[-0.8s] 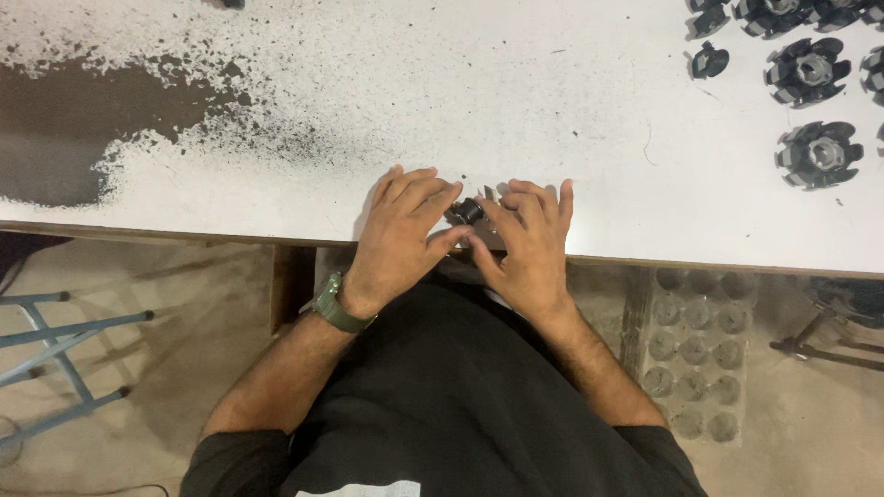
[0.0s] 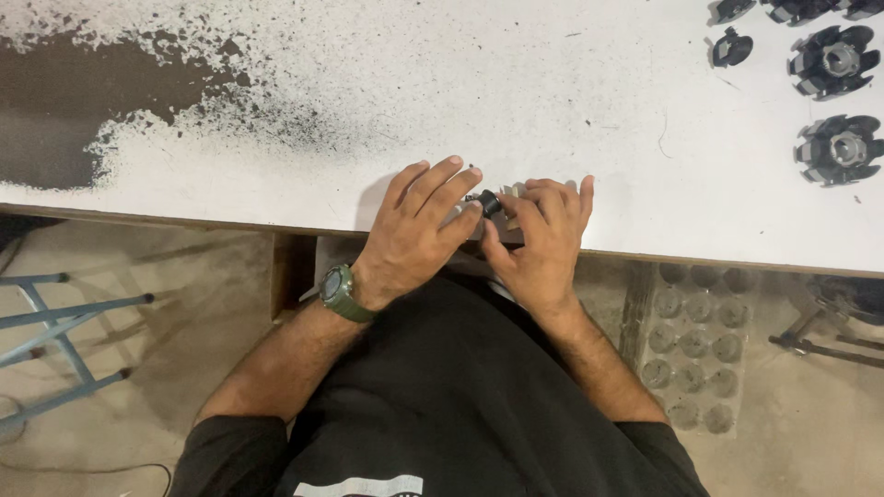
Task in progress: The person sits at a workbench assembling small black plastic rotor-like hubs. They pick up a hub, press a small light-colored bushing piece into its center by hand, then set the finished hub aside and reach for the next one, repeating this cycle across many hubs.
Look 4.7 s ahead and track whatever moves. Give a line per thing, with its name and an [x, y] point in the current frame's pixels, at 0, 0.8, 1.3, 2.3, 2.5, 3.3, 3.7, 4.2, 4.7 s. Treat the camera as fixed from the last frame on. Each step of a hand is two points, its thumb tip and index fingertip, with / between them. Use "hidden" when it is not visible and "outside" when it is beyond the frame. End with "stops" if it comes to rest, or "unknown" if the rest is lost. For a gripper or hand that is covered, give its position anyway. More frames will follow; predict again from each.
left hand: [472, 220]/[473, 206] [469, 223]/[469, 216] [467, 216]/[460, 215] [476, 221]/[473, 218] [467, 215]/[461, 217] [457, 220]/[454, 212] [468, 217]/[472, 176] [438, 216]/[435, 201] [468, 221]/[474, 206]
right hand: [484, 224]/[500, 199] [491, 230]/[491, 216] [491, 230]/[491, 219] [490, 229]/[492, 220] [490, 230]/[492, 219] [494, 224]/[487, 216] [489, 218]/[500, 191] [487, 223]/[500, 199] [487, 223]/[502, 201]

